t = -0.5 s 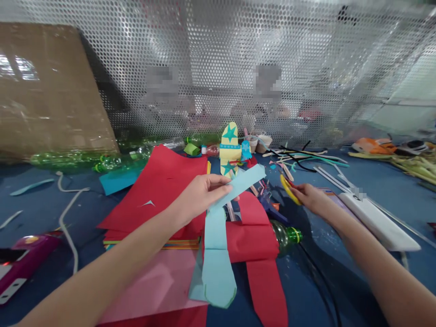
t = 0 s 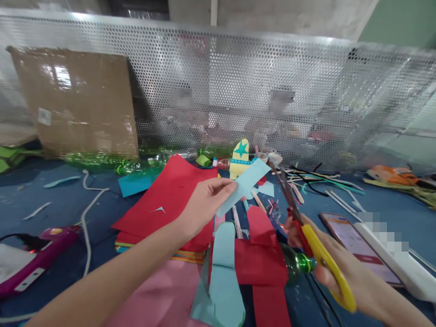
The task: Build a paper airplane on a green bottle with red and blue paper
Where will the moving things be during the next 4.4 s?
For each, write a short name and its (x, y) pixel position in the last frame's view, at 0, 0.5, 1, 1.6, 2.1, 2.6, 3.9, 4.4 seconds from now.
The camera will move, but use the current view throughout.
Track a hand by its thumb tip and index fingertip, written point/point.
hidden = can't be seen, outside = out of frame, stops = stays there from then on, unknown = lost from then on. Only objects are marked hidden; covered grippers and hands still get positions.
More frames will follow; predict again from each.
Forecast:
scissors with yellow and red handles: (300, 218) (300, 243) (297, 241) (295, 239) (293, 214) (288, 214) (293, 216) (293, 216)
light blue paper strip: (243, 185) (255, 201) (255, 201) (253, 201) (240, 202) (245, 204) (266, 258) (263, 257)
left hand: (239, 184)/(244, 190) (251, 201)/(255, 209) (252, 201)/(255, 209) (249, 199)/(254, 205) (245, 195)/(249, 203) (248, 197)/(250, 207) (250, 235)/(251, 235) (242, 258)/(251, 245)

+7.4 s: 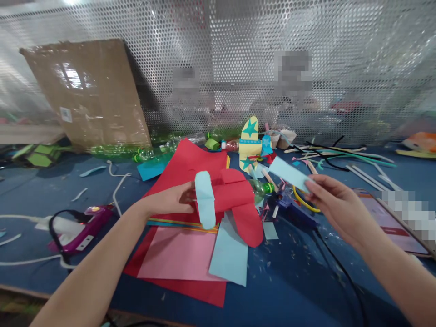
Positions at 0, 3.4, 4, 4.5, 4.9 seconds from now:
light blue paper strip: (290, 174) (210, 178) stops
red and blue paper airplane on a green bottle: (230, 196) (235, 205) stops
dark blue hot glue gun: (295, 214) (271, 231) (272, 232) (272, 232) (262, 236)
left hand: (199, 211)/(211, 185) (207, 197)/(209, 188) (207, 200)/(209, 188) (204, 199)/(208, 186) (203, 198)/(209, 186)
right hand: (306, 182)/(307, 182) (250, 237)/(251, 218) (251, 238)/(252, 221) (249, 238)/(252, 222) (244, 239)/(238, 238)

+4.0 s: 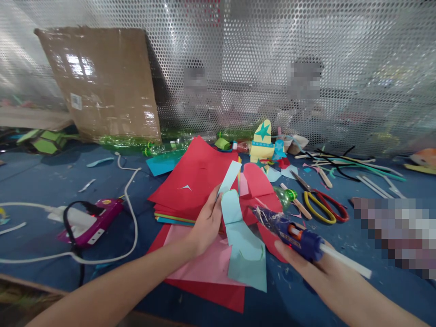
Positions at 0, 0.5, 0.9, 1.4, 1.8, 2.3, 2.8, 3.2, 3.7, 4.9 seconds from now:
dark blue hot glue gun: (296, 237) (295, 237) (288, 241) (305, 232) (310, 230) (318, 227) (324, 223) (323, 226) (319, 224) hidden
right hand: (277, 242)/(270, 224) (276, 242)/(270, 225) (272, 243)/(261, 241) (286, 237)/(277, 228) (298, 238)/(287, 228) (299, 232)/(293, 224) (303, 226)/(294, 220) (302, 229)/(294, 227) (300, 228)/(291, 223) unknown

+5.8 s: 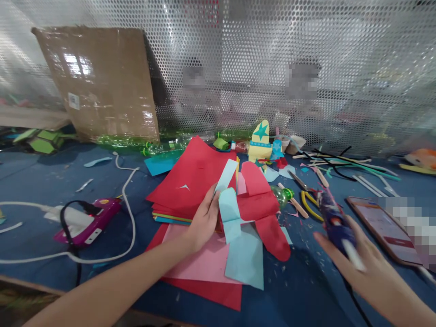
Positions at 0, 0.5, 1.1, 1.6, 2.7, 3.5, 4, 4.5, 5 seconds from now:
light blue paper strip: (226, 176) (215, 165) (238, 188) (289, 146) (257, 197) (257, 200) stops
red and blue paper airplane on a green bottle: (253, 205) (251, 199) (251, 199) (247, 197) (254, 208) stops
dark blue hot glue gun: (335, 223) (322, 245) stops
left hand: (219, 193)/(221, 183) (204, 175)/(214, 177) (224, 192)/(228, 202) (223, 184)/(223, 172) (222, 236)/(234, 196) (217, 234)/(240, 205) (221, 236)/(242, 209) (221, 233)/(242, 212) (219, 233)/(240, 208)
right hand: (322, 237)/(322, 226) (312, 231)/(315, 226) (255, 187)/(257, 180) (305, 155)/(306, 156) (270, 194)/(277, 194) (271, 192)/(277, 196) (272, 194)/(279, 199) (272, 195)/(279, 199) (273, 196)/(281, 196)

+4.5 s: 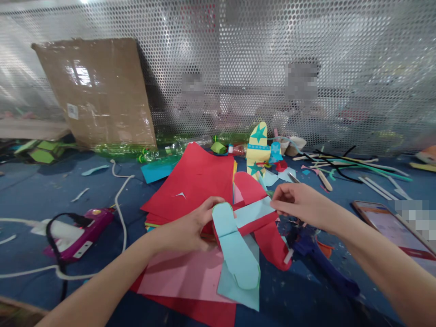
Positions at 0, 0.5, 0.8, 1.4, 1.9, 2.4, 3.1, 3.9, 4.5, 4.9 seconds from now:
light blue paper strip: (254, 212) (252, 211) (253, 211) (243, 210) (244, 207) (246, 205) (245, 205) (247, 200) (249, 207) (245, 208)
red and blue paper airplane on a green bottle: (251, 220) (250, 218) (250, 219) (249, 219) (248, 221) (249, 220) (249, 219) (247, 210) (247, 215) (246, 216)
left hand: (213, 246)/(236, 222) (212, 246)/(235, 218) (214, 247)/(236, 218) (212, 244)/(238, 221) (213, 245)/(239, 219) (228, 229)/(235, 221) (226, 227)/(232, 226) (224, 213)/(229, 210) (227, 221)/(230, 202) (228, 220)/(230, 204)
right hand: (268, 204)/(276, 208) (270, 204)/(278, 204) (266, 197)/(277, 199) (250, 219)/(241, 220) (246, 229)/(238, 228) (247, 227)/(241, 228) (247, 225)/(239, 226) (270, 197)/(261, 198) (265, 200)/(260, 198) (258, 207)/(252, 205)

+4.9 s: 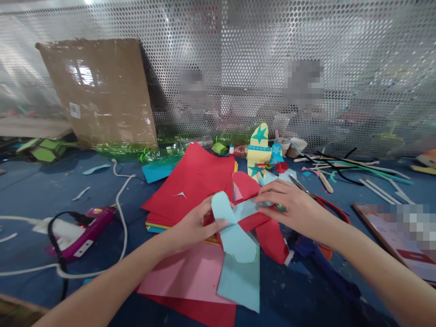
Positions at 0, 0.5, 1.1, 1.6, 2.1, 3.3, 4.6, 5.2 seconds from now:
light blue paper strip: (246, 209) (244, 210) (250, 200) (250, 200) (248, 194) (209, 164) (215, 165) (215, 165)
red and blue paper airplane on a green bottle: (247, 217) (246, 217) (246, 209) (246, 208) (243, 200) (210, 171) (214, 174) (214, 174)
light blue paper sheet: (240, 274) (240, 274) (240, 274) (240, 274) (240, 274) (240, 265) (263, 262) (268, 264)
left hand: (229, 221)/(231, 204) (229, 220)/(229, 201) (223, 246)/(225, 188) (221, 243)/(223, 189) (215, 219)/(219, 187) (190, 193)/(183, 165) (238, 252)/(256, 250) (248, 252)/(249, 255)
right hand: (259, 208)/(254, 206) (257, 210)/(250, 207) (284, 186)/(274, 182) (285, 202)/(271, 193) (266, 190)/(267, 176) (249, 310)/(243, 273) (278, 257)/(272, 248) (270, 258)/(256, 254)

